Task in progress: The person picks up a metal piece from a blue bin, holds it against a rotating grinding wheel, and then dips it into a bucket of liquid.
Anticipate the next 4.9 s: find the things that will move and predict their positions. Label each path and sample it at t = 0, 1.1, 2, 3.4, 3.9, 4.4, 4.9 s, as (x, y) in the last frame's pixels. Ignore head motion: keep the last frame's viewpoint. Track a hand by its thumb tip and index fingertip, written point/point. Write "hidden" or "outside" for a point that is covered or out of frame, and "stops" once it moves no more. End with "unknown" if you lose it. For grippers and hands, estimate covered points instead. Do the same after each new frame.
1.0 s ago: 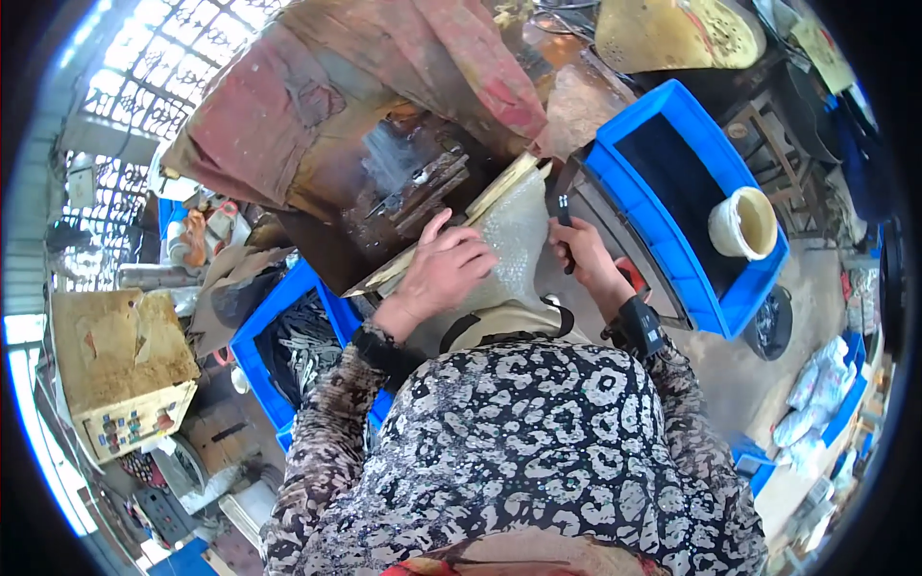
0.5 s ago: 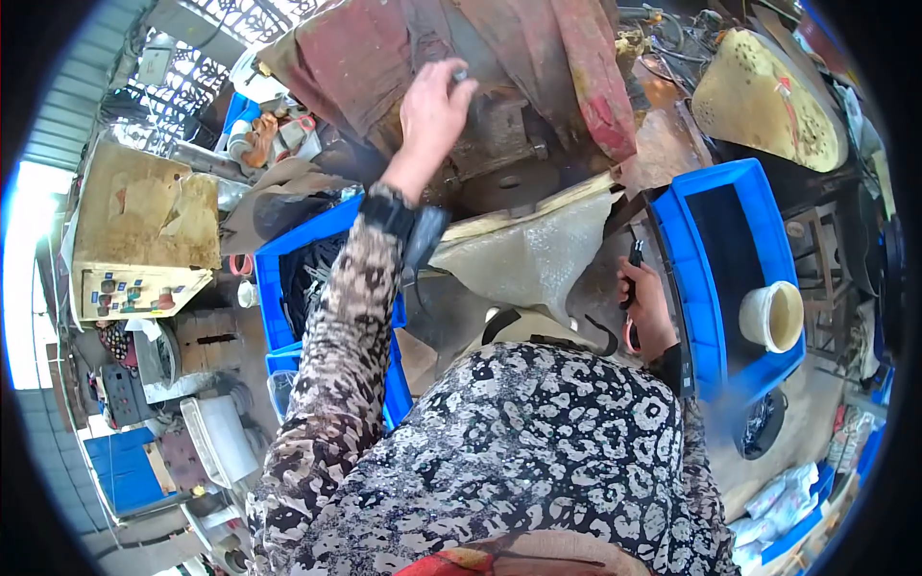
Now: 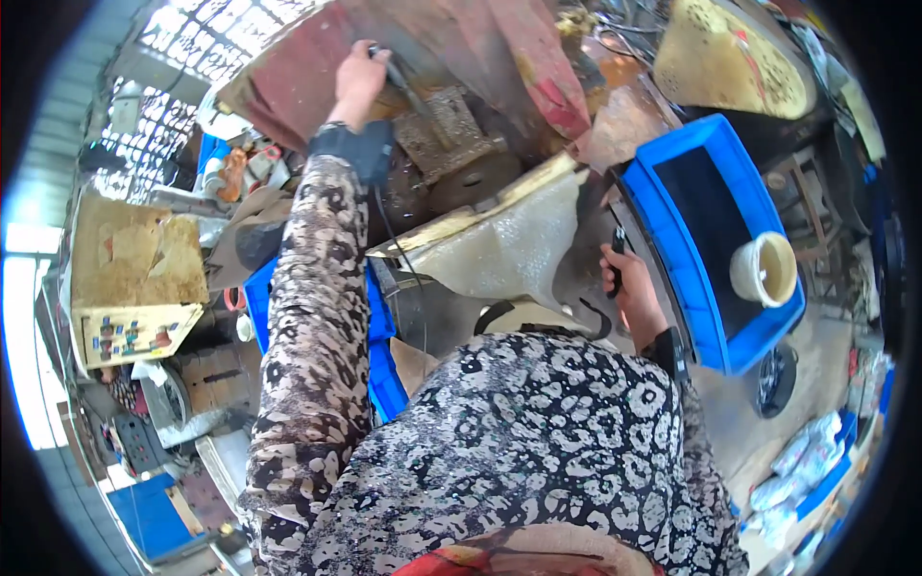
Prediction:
dark flat metal piece: (617, 259) (671, 221) (732, 251) hidden hidden hidden hidden
metal tube lever: (402, 82) (563, 71) stops
left hand: (386, 50)/(371, 45) (501, 181)/(495, 165) (544, 180)/(540, 169) (523, 129)/(534, 109) (535, 128)/(540, 111) (521, 133)/(537, 137) (583, 136)/(591, 144)
right hand: (610, 252)/(606, 249) (664, 217)/(660, 213) (727, 251)/(727, 255) (666, 189)/(661, 193) (683, 152)/(690, 148) (673, 35)/(699, 37) (624, 149)/(619, 150)

